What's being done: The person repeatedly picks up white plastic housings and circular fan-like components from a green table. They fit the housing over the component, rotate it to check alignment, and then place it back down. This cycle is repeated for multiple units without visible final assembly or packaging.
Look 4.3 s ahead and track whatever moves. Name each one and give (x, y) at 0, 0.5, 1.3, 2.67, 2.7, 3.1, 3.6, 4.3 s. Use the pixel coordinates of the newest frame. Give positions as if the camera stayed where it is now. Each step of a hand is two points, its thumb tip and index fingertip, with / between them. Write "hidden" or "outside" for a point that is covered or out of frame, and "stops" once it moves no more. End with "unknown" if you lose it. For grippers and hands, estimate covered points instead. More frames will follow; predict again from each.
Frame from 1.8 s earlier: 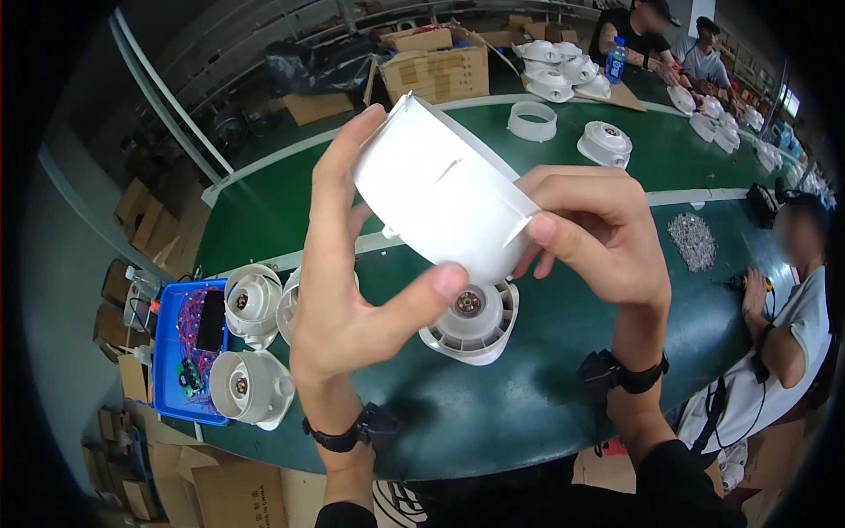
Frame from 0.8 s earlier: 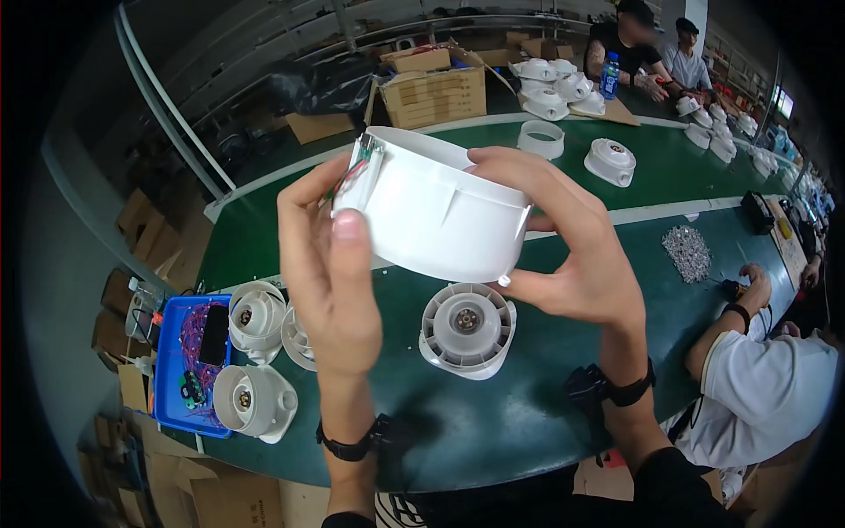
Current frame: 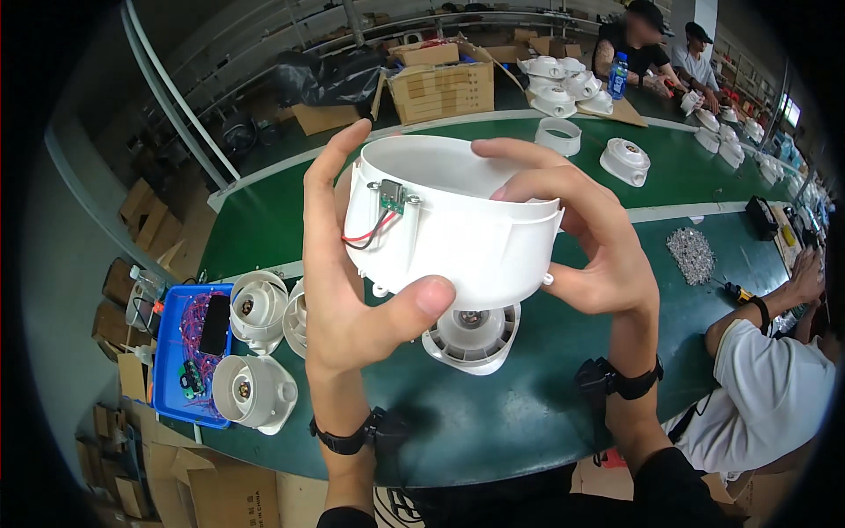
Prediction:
white ring housing with red wire: (452, 222) (461, 186) (466, 180) (536, 230) (536, 230) (538, 260) (526, 172) hidden
left hand: (451, 277)/(354, 124) (499, 250)/(396, 126) (486, 254)/(394, 128) (452, 278)/(404, 187) (450, 276)/(404, 185) (399, 199)/(419, 178) (389, 197)/(391, 197) (352, 184)/(355, 181)
right hand: (524, 267)/(497, 188) (476, 271)/(499, 117) (499, 254)/(500, 136) (618, 256)/(521, 165) (622, 256)/(522, 165) (621, 338)/(555, 245) (518, 194)/(544, 186) (459, 280)/(457, 276)

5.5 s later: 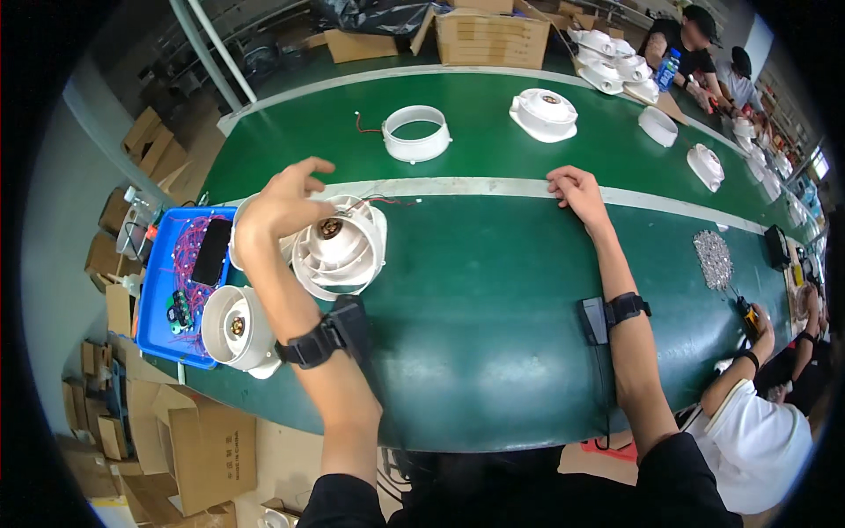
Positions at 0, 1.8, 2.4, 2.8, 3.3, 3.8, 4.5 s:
white ring housing with red wire: (335, 253) (584, 235) (562, 181) (583, 167) (565, 163) (606, 175) (664, 157)
left hand: (328, 209)/(327, 173) (595, 236)/(636, 115) (531, 180)/(536, 117) (515, 166)/(544, 110) (523, 173)/(542, 110) (641, 177)/(557, 58) (672, 250)/(630, 34)
right hand: (557, 179)/(547, 177) (703, 153)/(661, 226) (784, 196)/(756, 173) (700, 170)/(683, 156) (621, 138)/(613, 147) (668, 163)/(656, 189) (731, 241)/(718, 142)

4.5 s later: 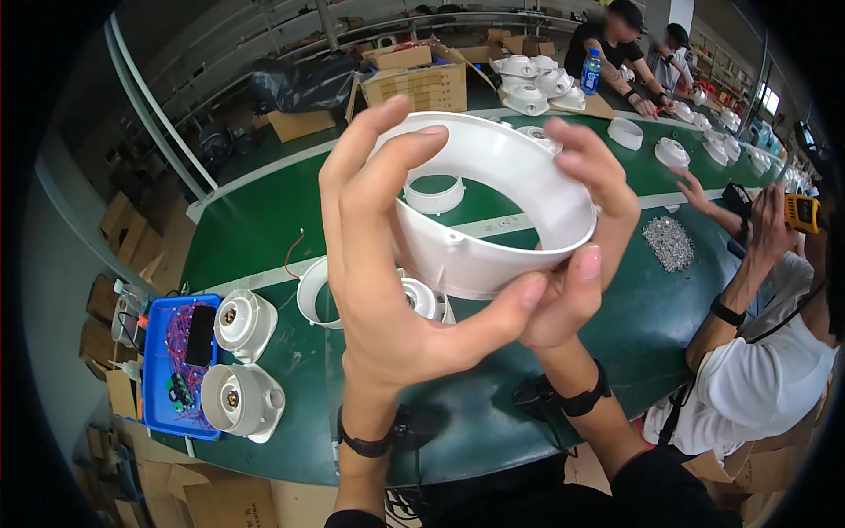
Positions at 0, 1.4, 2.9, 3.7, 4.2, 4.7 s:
white ring housing with red wire: (486, 205) (433, 174) (463, 188) (465, 187) (487, 151) (479, 154)
left hand: (527, 278)/(413, 116) (480, 224)/(343, 115) (389, 167)/(389, 124) (365, 170)/(368, 148) (457, 212)/(399, 125) (453, 198)/(406, 140)
right hand: (580, 253)/(567, 155) (548, 219)/(569, 105) (533, 164)/(520, 104) (505, 171)/(540, 102) (563, 137)/(538, 106) (560, 133)/(521, 108)

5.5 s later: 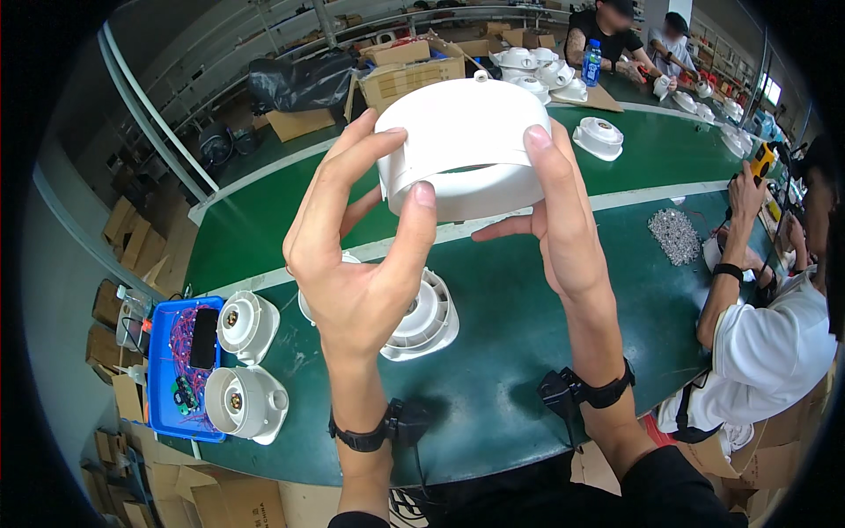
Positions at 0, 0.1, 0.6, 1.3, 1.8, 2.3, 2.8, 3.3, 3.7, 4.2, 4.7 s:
white ring housing with red wire: (465, 149) (464, 149) (472, 137) (446, 188) (474, 189) (470, 173) (462, 216) (487, 196) (399, 222) (337, 211) (337, 211)
white round fan component: (421, 315) (421, 315) (421, 315) (421, 315) (421, 315) (421, 315) (421, 315) (421, 315) (421, 315) (421, 315) (416, 249)
left hand: (424, 188)/(391, 134) (427, 188)/(394, 133) (368, 171)/(355, 152) (422, 190)/(349, 114) (399, 180)/(352, 113) (451, 192)/(378, 105) (463, 262)/(336, 108) (342, 159)/(384, 142) (297, 177)/(298, 164) (259, 196)/(256, 178) (254, 198)/(263, 184)
right hand: (542, 126)/(504, 113) (541, 127)/(503, 112) (559, 118)/(508, 111) (503, 241)/(509, 89) (590, 211)/(533, 75) (543, 158)/(511, 97) (597, 217)/(488, 101) (610, 137)/(515, 93) (475, 225)/(469, 217) (400, 240)/(391, 227) (452, 216)/(446, 219)

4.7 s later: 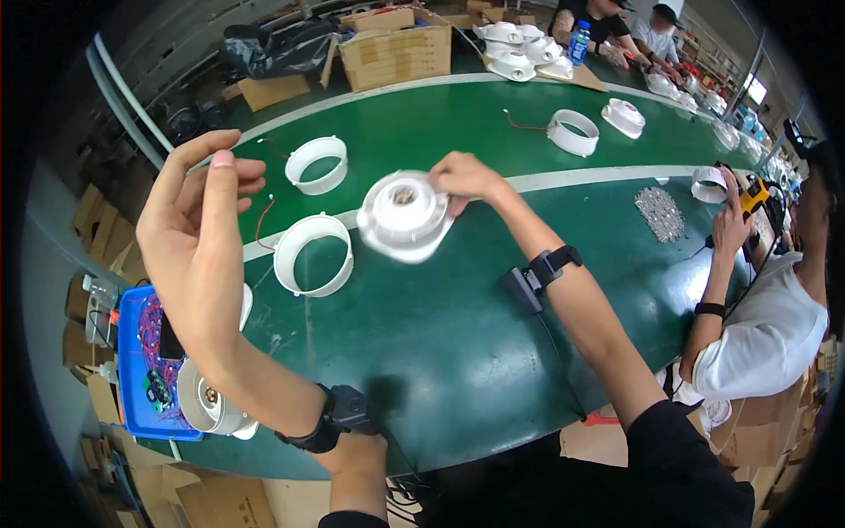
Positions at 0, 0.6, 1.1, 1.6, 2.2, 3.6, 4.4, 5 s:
white ring housing with red wire: (313, 255) (336, 266) (357, 276) (385, 313) (370, 197) (349, 191) (377, 132) (339, 154)
white round fan component: (405, 215) (376, 165) stops
white round fan component: (208, 312) (208, 312) (208, 312) (221, 303) (341, 324) stops
left hand: (227, 148)/(238, 134) (303, 133)/(305, 121) (260, 175)/(259, 163) (229, 268)/(211, 260) (280, 179)/(276, 127) (276, 143)/(284, 143) (216, 165)/(223, 94) (378, 202)/(208, 91)
right hand: (436, 183)/(428, 187) (351, 247)/(337, 230) (441, 262)/(431, 249) (501, 284)/(487, 262) (456, 214)/(444, 198) (402, 216)/(423, 189) (551, 150)/(460, 137) (403, 209)/(441, 32)

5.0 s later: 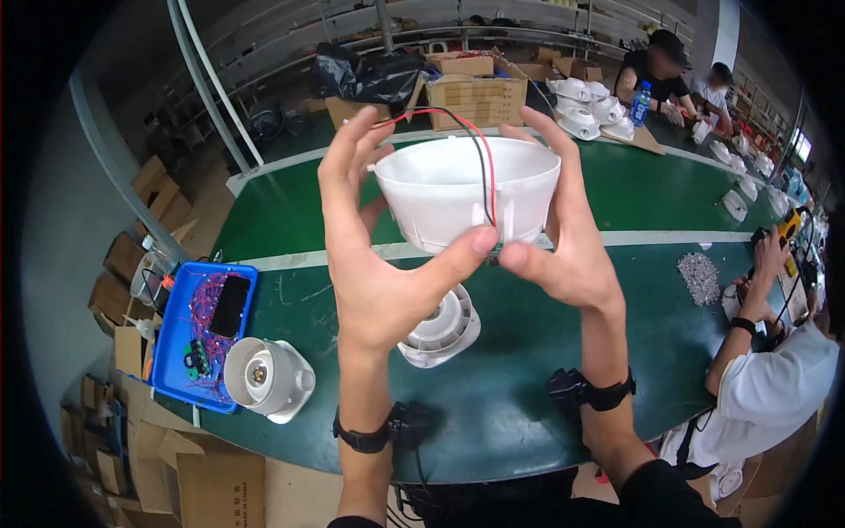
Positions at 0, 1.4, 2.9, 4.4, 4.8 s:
white ring housing with red wire: (467, 194) (469, 198) (370, 197) (378, 193) (378, 193)
white round fan component: (441, 325) (441, 325) (441, 325) (432, 195) (435, 196)
left hand: (489, 234)/(357, 114) (396, 171)/(339, 130) (337, 195)/(333, 206) (385, 237)/(383, 231) (381, 240)/(381, 235)
right hand: (508, 242)/(539, 108) (544, 178)/(508, 138) (484, 242)/(486, 213) (453, 176)/(450, 149) (302, 396)/(291, 388)

